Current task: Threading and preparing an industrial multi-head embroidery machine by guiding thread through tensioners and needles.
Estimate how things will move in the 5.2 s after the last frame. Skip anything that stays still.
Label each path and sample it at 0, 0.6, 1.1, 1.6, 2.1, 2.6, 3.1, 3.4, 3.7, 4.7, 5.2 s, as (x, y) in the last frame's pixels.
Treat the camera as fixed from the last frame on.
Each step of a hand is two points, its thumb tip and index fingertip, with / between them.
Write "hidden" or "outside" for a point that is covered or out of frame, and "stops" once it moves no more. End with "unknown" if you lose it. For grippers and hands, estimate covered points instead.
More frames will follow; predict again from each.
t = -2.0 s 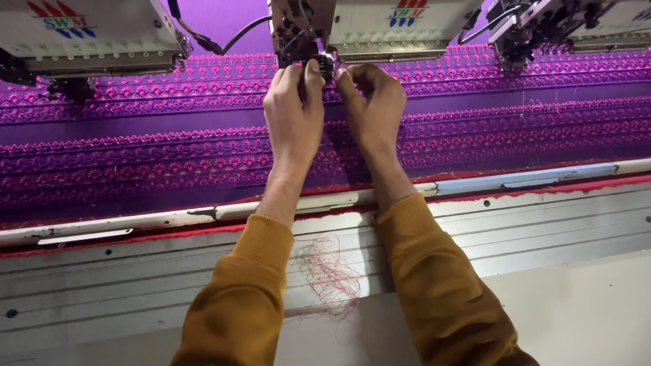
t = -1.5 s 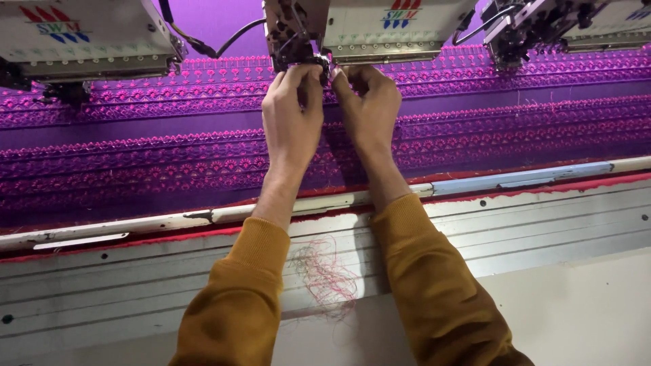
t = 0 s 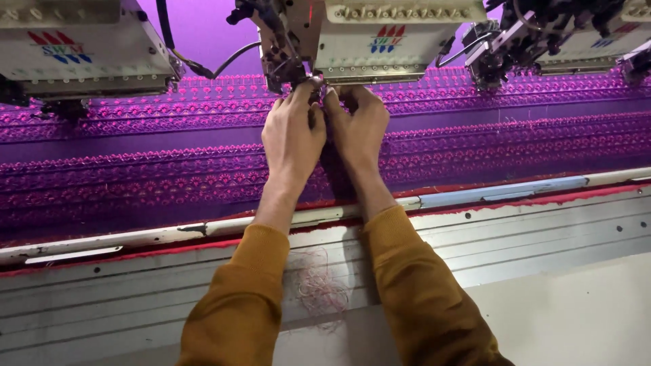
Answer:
thin pink embroidery thread: (323, 89) (324, 89) (323, 88) (321, 88) (322, 88) (322, 87) (325, 88) (324, 88) (324, 86) (323, 120) (323, 108)
left hand: (316, 110)/(317, 83) (315, 109)/(316, 92) (316, 107)/(315, 89) (311, 100)/(315, 86) (312, 96)/(311, 88) (313, 98)/(313, 88) (313, 103)/(314, 89) (312, 103)/(315, 89) (314, 98)/(316, 89) (331, 131)/(329, 123) (316, 112)/(320, 110)
right hand: (326, 92)/(333, 95) (326, 91)/(331, 94) (326, 91)/(331, 94) (328, 91)/(328, 93) (327, 89)/(330, 93) (330, 90)/(329, 93) (330, 91)/(332, 94) (330, 91)/(333, 93) (329, 91)/(332, 93) (324, 167)/(340, 100) (328, 111)/(323, 112)

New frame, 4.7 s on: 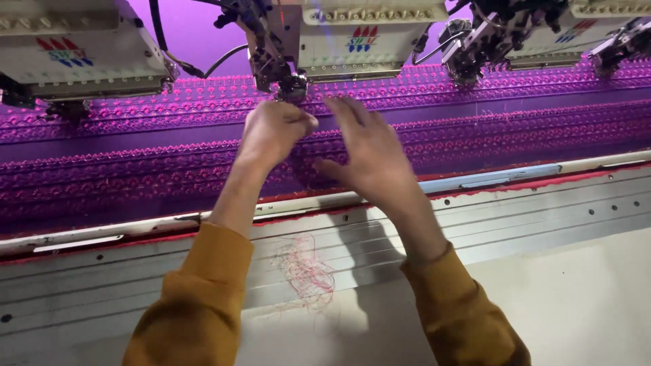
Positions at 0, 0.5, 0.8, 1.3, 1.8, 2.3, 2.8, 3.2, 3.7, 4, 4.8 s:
thin pink embroidery thread: (311, 118) (310, 107) (308, 107) (309, 105) (310, 108) (312, 106) (307, 104) (307, 107) (314, 91) stops
left hand: (318, 129)/(317, 121) (303, 110)/(307, 109) (300, 102)/(301, 115) (278, 91)/(288, 96) (304, 94)/(305, 120) (313, 89)/(311, 129) (305, 104)/(303, 101) (293, 94)/(291, 104) (290, 97)/(289, 109) stops
right hand: (310, 161)/(324, 98) (315, 110)/(311, 110) (310, 108)/(310, 110) (316, 106)/(312, 109) (316, 108)/(312, 110) (315, 107)/(311, 109) (314, 108)/(310, 102) (315, 111)/(311, 110) (322, 91)/(320, 98) stops

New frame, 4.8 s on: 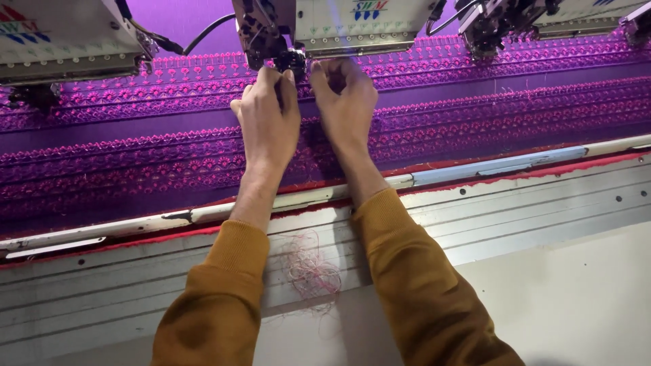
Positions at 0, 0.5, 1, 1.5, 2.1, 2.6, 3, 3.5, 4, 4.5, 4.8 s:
thin pink embroidery thread: (310, 65) (309, 65) (308, 64) (309, 66) (308, 65) (304, 69) (281, 74) (309, 72) (301, 64) (311, 74) (317, 79)
left hand: (288, 76)/(287, 88) (287, 76)/(287, 87) (295, 73)/(302, 61) (300, 72)/(297, 65) (300, 68)/(297, 67) (299, 78)/(295, 71) (273, 82)/(275, 70) (299, 69)/(297, 64) (294, 71)/(293, 63) (307, 72)/(306, 68) (319, 76)/(316, 73)
right hand: (316, 69)/(316, 77) (318, 67)/(318, 80) (314, 64)/(317, 79) (317, 66)/(318, 74) (319, 68)/(318, 74) (329, 68)/(323, 67) (331, 87)/(319, 70) (335, 85)/(317, 78) (330, 73)/(336, 55) (316, 102)/(321, 103) (311, 139)/(325, 138)

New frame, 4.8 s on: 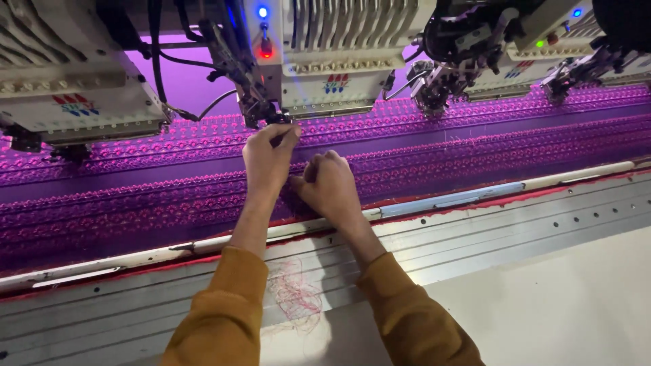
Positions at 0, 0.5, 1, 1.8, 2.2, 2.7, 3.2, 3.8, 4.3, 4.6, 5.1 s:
thin pink embroidery thread: (299, 133) (298, 159) (290, 139) (291, 137) (292, 139) (296, 131) (296, 126) stops
left hand: (300, 131)/(298, 128) (296, 163)/(299, 158) (281, 137)/(281, 141) (281, 121)/(287, 154) (282, 128)/(284, 137) (273, 127)/(279, 143) (273, 127)/(279, 144) (274, 126)/(280, 141) (278, 129)/(284, 124) (285, 138)/(288, 117) (287, 138)/(288, 118)
right hand: (295, 181)/(307, 180) (286, 160)/(286, 156) (293, 138)/(291, 140) (294, 139)/(292, 140) (296, 140)/(293, 141) (301, 131)/(301, 132) (299, 129)/(302, 126) stops

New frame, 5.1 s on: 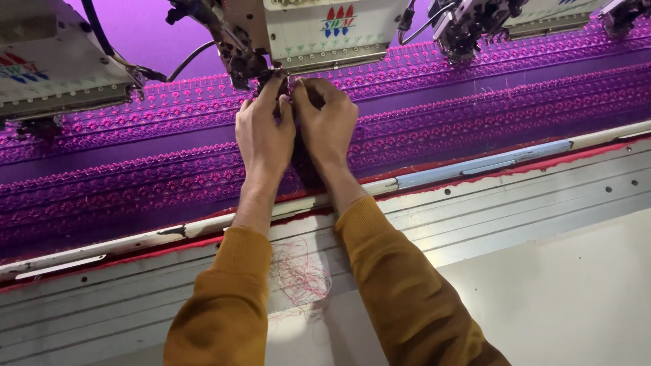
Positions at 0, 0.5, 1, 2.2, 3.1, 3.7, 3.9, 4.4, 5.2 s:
thin pink embroidery thread: (293, 82) (291, 81) (294, 83) (306, 100) (294, 102) (290, 99) (293, 89) (294, 87) (294, 84)
left hand: (286, 99)/(286, 74) (286, 101)/(284, 75) (288, 101)/(283, 83) (307, 90)/(313, 93) (292, 106)/(293, 108) (281, 95)/(283, 93) (270, 84)/(276, 82) (284, 98)/(285, 71) (281, 90)/(284, 76)
right hand: (296, 84)/(298, 81) (297, 83)/(297, 80) (300, 84)/(301, 83) (288, 164)/(292, 161) (301, 100)/(299, 104) (296, 104)/(292, 100) (301, 92)/(302, 93) (298, 90)/(300, 92) (297, 87)/(301, 93)

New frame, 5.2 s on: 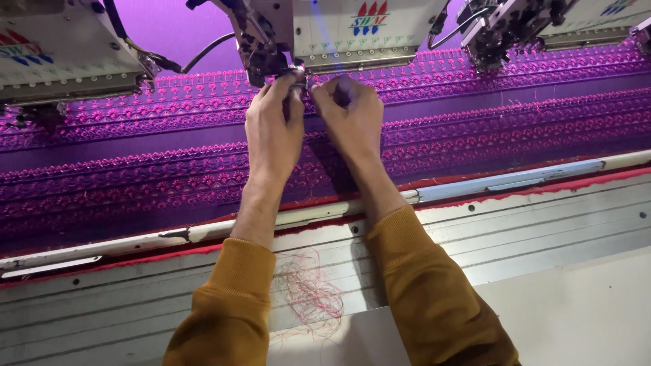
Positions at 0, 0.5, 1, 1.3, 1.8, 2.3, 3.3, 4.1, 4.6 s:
thin pink embroidery thread: (309, 86) (309, 109) (306, 108) (308, 105) (308, 108) (306, 108) (308, 104) (302, 105) (310, 94)
left hand: (296, 92)/(300, 78) (300, 113)/(311, 111) (304, 103)/(309, 99) (287, 102)/(305, 115) (299, 90)/(304, 124) (286, 84)/(304, 131) (296, 85)/(312, 130) (291, 107)/(297, 115) (287, 89)/(290, 88)
right hand: (313, 90)/(316, 97) (311, 162)/(324, 111) (309, 119)/(300, 119) (313, 104)/(309, 107) (314, 109)/(309, 114) (313, 108)/(307, 111) (313, 104)/(309, 107) (312, 108)/(307, 103) (317, 97)/(323, 102)

